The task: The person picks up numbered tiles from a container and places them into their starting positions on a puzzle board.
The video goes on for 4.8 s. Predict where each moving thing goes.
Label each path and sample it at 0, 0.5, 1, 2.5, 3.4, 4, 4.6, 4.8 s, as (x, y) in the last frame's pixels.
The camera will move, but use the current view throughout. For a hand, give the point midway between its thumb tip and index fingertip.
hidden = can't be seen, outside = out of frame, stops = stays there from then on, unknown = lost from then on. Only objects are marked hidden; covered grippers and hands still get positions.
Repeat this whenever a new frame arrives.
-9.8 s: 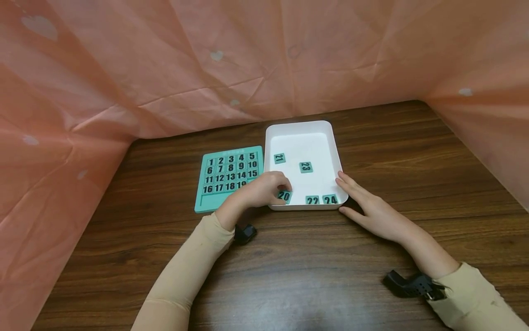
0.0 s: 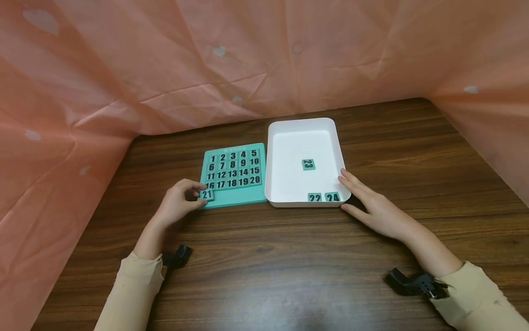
left hand: (211, 195) (211, 197) (212, 195) (218, 186) (313, 181) (324, 194) stops

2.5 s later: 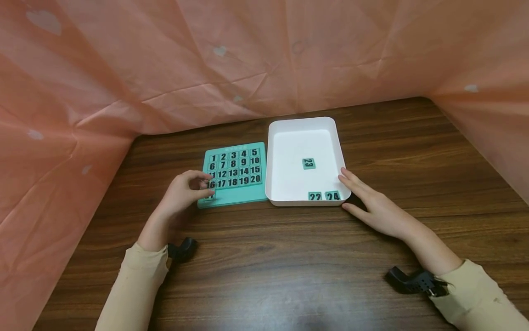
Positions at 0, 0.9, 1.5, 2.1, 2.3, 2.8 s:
teal number tile 22: (315, 196) (315, 196) (315, 196) (312, 193) (311, 192) (306, 183)
left hand: (219, 185) (313, 180) (324, 193) (322, 194) (321, 193) (314, 183)

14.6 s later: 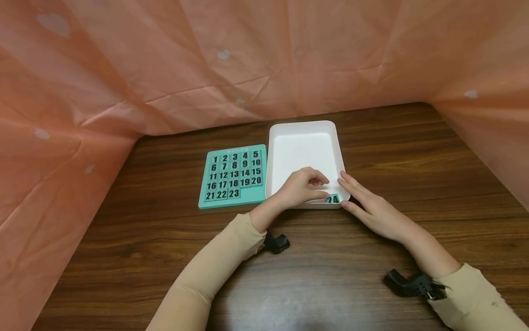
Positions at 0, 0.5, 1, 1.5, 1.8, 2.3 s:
teal number tile 24: (332, 199) (332, 199) (333, 197) (330, 194) (331, 191) (310, 187)
left hand: (333, 190) (334, 196) (332, 196) (331, 194) (331, 191) (312, 187)

